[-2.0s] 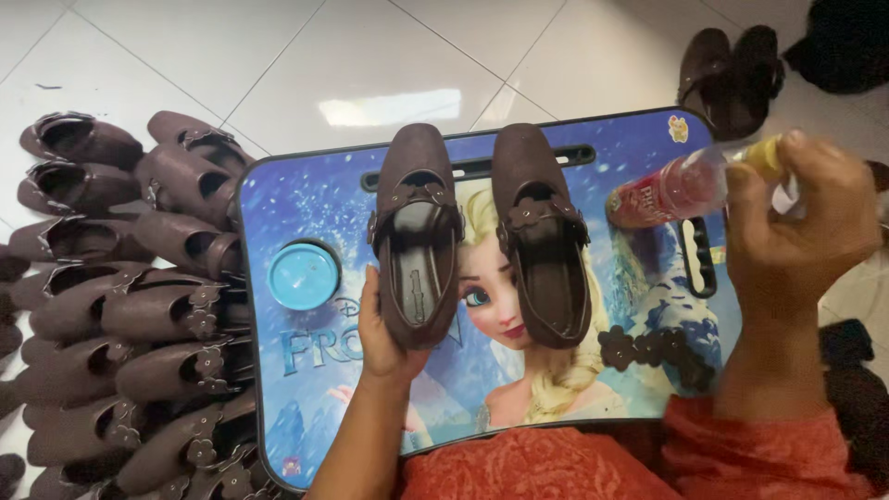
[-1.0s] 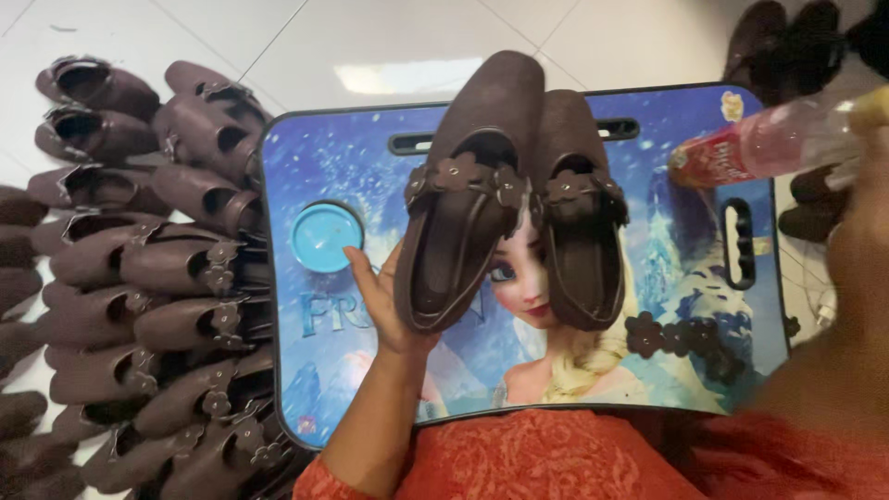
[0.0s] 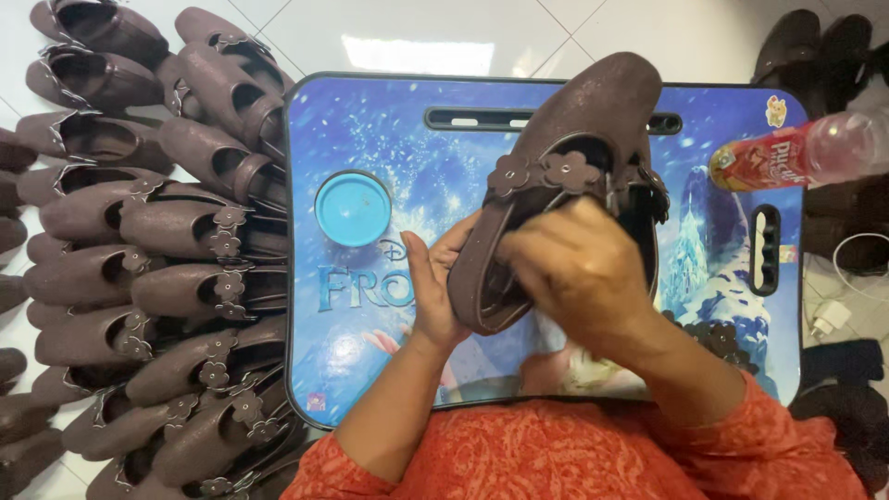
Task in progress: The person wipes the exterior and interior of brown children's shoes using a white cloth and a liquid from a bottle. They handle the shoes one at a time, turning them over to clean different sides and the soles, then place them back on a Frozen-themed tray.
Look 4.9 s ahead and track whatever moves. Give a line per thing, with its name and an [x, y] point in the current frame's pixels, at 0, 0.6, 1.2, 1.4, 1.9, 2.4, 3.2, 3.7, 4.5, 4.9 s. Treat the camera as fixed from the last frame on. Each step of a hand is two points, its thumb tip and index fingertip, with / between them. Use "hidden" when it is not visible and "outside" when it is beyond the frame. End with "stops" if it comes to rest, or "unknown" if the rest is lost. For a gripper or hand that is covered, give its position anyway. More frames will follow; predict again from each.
brown shoe with flower strap: [553, 183] [576, 199] [532, 199] [537, 201] [529, 202] [525, 190] [468, 212] [458, 253] [456, 259] [482, 276]
small white cloth: hidden hidden [547, 266] [526, 299] [549, 266] [566, 233] [466, 285] [526, 273] [449, 335] [541, 302]
left hand: [401, 234]/[500, 207] [415, 232]/[512, 217] [432, 277]/[478, 208] [442, 284]/[483, 212] [433, 279]/[474, 215] [401, 263]/[463, 209] [392, 248]/[462, 216] [378, 316]/[452, 273] [401, 318]/[442, 307] [414, 314]/[447, 284]
right hand: [512, 259]/[505, 248] [507, 320]/[506, 319] [506, 347]/[502, 353] [540, 308]/[524, 297] [524, 366]/[507, 356] [569, 241]/[576, 225] [484, 294]/[474, 282] [529, 288]/[528, 260] [451, 341]/[444, 326] [554, 311]/[545, 297]

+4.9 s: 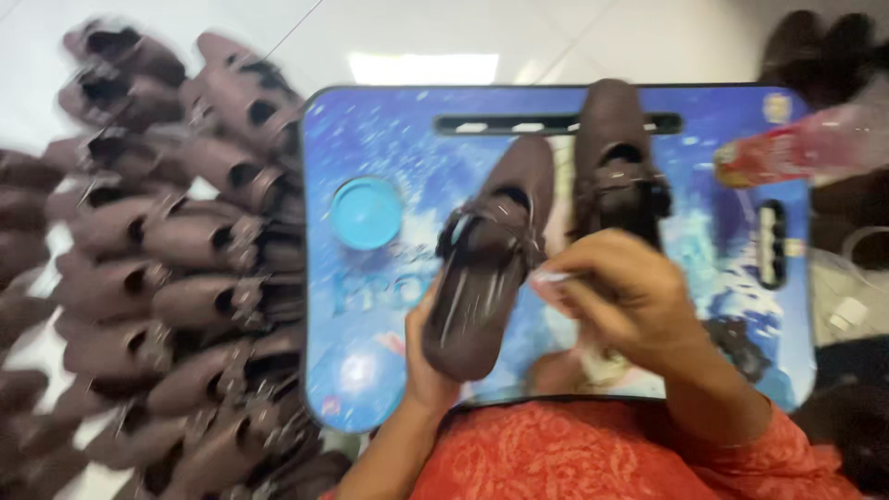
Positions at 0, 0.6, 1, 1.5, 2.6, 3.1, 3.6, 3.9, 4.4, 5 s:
brown shoe with flower strap: [490, 257] [502, 253] [503, 233] [501, 234] [501, 238] [504, 235] [501, 236] [511, 236] [511, 235] [504, 234]
plastic bottle with red label and yellow cap: [806, 147] [806, 147] [810, 138] [882, 155] [741, 147] stops
small white cloth: [550, 276] outside outside outside hidden [496, 297] [517, 302] [503, 301] [506, 301] [502, 290]
left hand: [426, 297]/[456, 267] [430, 291]/[405, 247] [517, 314]/[500, 280] [525, 314]/[510, 285] [488, 303]/[494, 295] [490, 299]/[502, 303] [481, 298]/[494, 306] [488, 300]/[495, 302] [489, 300]/[496, 303] [483, 298]/[490, 310]
right hand: [563, 285]/[554, 271] outside outside outside [725, 249]/[753, 208] [510, 304]/[506, 285] [526, 306]/[522, 293] [518, 306]/[513, 292] [518, 302]/[515, 292] [514, 299]/[514, 282]

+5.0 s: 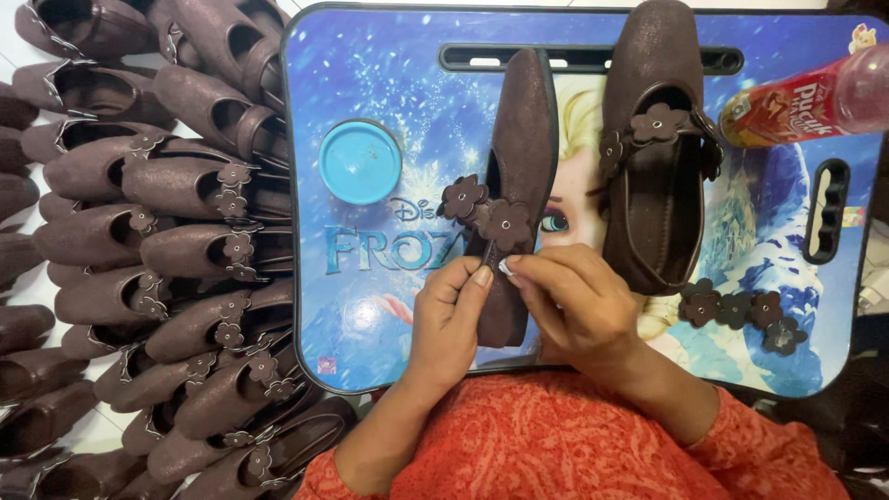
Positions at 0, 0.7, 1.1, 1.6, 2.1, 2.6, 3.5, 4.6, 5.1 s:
brown shoe with flower strap: [513, 200] [513, 201] [517, 199] [505, 198] [508, 197] [497, 196] [489, 195] [495, 199] [498, 200]
small white cloth: [507, 267] [496, 272] [502, 271] [486, 280] [494, 276] [516, 262] [513, 282] hidden [485, 252]
left hand: [485, 273]/[493, 285] [484, 269]/[495, 284] [488, 269]/[496, 277] [469, 264]/[483, 265] [472, 262]/[484, 269] [458, 258]/[473, 271] [454, 254]/[475, 255] [488, 283]/[481, 269] [491, 282]/[483, 270]
right hand: [520, 277]/[520, 259] [513, 283]/[510, 267] [519, 282]/[517, 266] [505, 283]/[503, 268] [510, 275]/[507, 261] [530, 263]/[527, 249] [530, 285]/[517, 268] [490, 274]/[479, 258] [509, 259]/[499, 249]

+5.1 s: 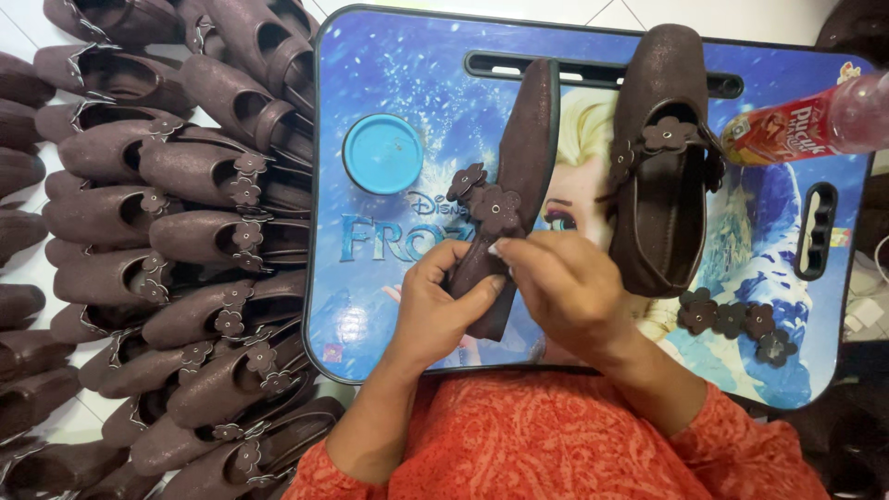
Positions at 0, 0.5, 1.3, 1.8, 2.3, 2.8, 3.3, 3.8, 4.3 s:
brown shoe with flower strap: [510, 201] [508, 219] [495, 211] [484, 159] [502, 209] [499, 210] [498, 209] [483, 250] [491, 243]
small white cloth: [496, 249] [527, 222] [565, 238] [555, 340] [592, 239] [567, 220] [545, 204] [542, 298] [531, 256]
left hand: [498, 280]/[490, 269] [493, 304]/[477, 291] [422, 248]/[450, 231] [475, 272]/[464, 256] [445, 298]/[414, 254] [468, 307]/[433, 233] [458, 292]/[434, 234] [403, 274]/[406, 238] [497, 289]/[473, 273]
right hand: [518, 257]/[510, 246] [545, 222]/[542, 210] [578, 247]/[576, 235] [538, 339]/[527, 327] [607, 234]/[608, 218] [572, 291]/[566, 279] [537, 203]/[534, 195] [531, 263]/[526, 256] [536, 263]/[535, 243]

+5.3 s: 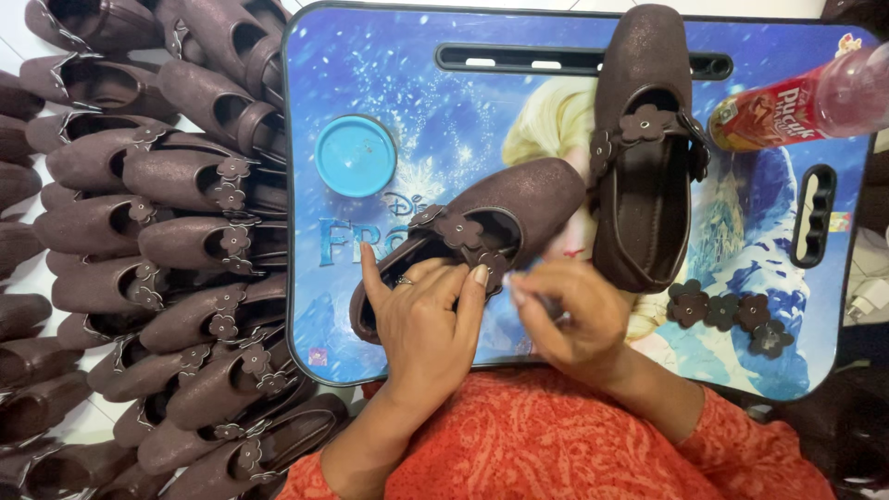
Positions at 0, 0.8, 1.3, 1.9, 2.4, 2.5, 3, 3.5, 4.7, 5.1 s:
brown shoe with flower strap: [472, 239] [470, 239] [480, 237] [472, 243] [473, 247] [476, 246] [499, 185] [504, 187] [509, 194] [506, 194]
brown shoe with flower strap: [645, 149] [645, 149] [645, 149] [645, 149] [645, 149] [645, 149] [645, 149] [645, 149] [636, 151] [612, 194]
small white cloth: [513, 281] [498, 268] [494, 260] [488, 250] [485, 323] [555, 306] [626, 293] [497, 345] hidden hidden
left hand: [480, 272]/[475, 287] [480, 274]/[471, 287] [468, 276]/[454, 276] [442, 235]/[440, 221] [435, 239]/[436, 224] [434, 240]/[437, 223] [413, 233]/[404, 182] [492, 315]/[424, 240] [506, 332]/[435, 242] [502, 333]/[436, 245]
right hand: [512, 290]/[511, 277] [508, 273]/[509, 262] [542, 297]/[538, 287] [494, 252]/[489, 230] [491, 319]/[482, 299] [556, 303]/[549, 287] [626, 295]/[642, 275] [502, 312]/[481, 294] [598, 303]/[603, 244] [568, 321]/[583, 270]

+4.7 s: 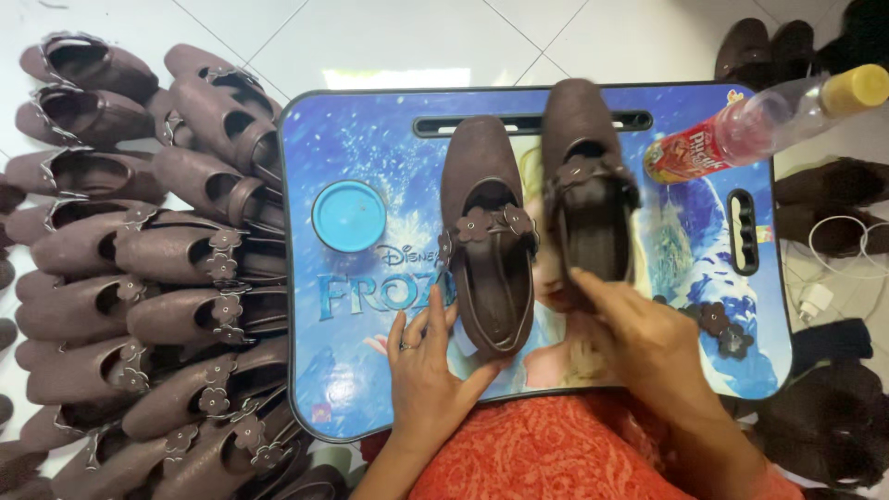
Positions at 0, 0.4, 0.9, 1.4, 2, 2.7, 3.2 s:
brown shoe with flower strap: [488, 236] [486, 237] [486, 236] [491, 235] [482, 239] outside [839, 369]
brown shoe with flower strap: [588, 192] [574, 229] [572, 237] [578, 241] [573, 241] [854, 491] [888, 350]
left hand: [500, 366]/[426, 287] [496, 367]/[427, 290] [496, 367]/[429, 290] [496, 371]/[435, 293] [490, 372]/[439, 295] [443, 363]/[407, 293] [436, 353]/[401, 295]
right hand: [579, 326]/[574, 271] [555, 346]/[561, 296] [544, 376]/[505, 317] [597, 287]/[611, 227] [518, 415]/[500, 327] outside/[775, 488] outside

